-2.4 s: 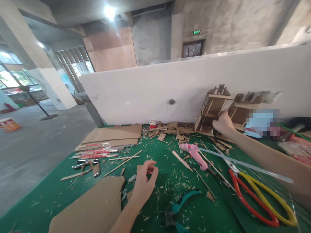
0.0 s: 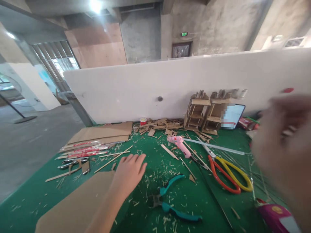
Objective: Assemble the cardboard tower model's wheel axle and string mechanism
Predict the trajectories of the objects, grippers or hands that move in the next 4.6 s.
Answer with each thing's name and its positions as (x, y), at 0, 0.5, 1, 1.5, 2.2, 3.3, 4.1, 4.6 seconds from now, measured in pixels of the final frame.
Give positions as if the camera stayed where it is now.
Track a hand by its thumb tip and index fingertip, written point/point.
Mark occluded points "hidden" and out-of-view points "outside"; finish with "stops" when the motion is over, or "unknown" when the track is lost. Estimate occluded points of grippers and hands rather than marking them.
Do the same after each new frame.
pink hot glue gun: (179, 143) (179, 143) (182, 140) (182, 139) (183, 141) (196, 140) (184, 140) (183, 140)
teal-handled cutting pliers: (166, 200) (166, 200) (166, 200) (166, 200) (175, 197) (112, 171) stops
cream pen-shaped craft knife: (169, 151) (169, 151) (169, 151) (169, 151) (169, 151) (169, 151) (153, 162) (126, 140)
large notched cardboard sheet: (78, 206) (78, 206) (92, 195) (72, 197) stops
thin wooden sticks: (114, 158) (114, 158) (123, 143) (112, 151) stops
left hand: (144, 163)/(146, 156) (133, 168)/(134, 157) (124, 149)/(124, 143) (133, 165)/(136, 154) (171, 215)/(172, 204) (156, 155)/(165, 149) (148, 154)/(156, 150) (124, 148)/(123, 148)
right hand: (242, 133)/(233, 116) (187, 154)/(190, 155) (189, 151)/(192, 152) (187, 151)/(190, 153) (188, 152)/(193, 153) (196, 154)/(196, 156) (188, 151)/(191, 155) (189, 153)/(192, 153)

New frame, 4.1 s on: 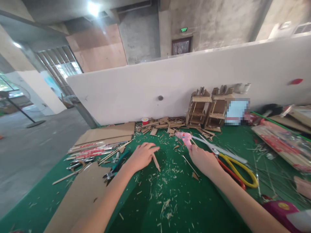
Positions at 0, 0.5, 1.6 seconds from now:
cream pen-shaped craft knife: (155, 161) (128, 140) (151, 157)
left hand: (150, 154)/(158, 149) (126, 149)/(126, 148) (160, 163)/(161, 168)
right hand: (190, 149)/(193, 153) (191, 151)/(194, 151) (159, 161)/(157, 163)

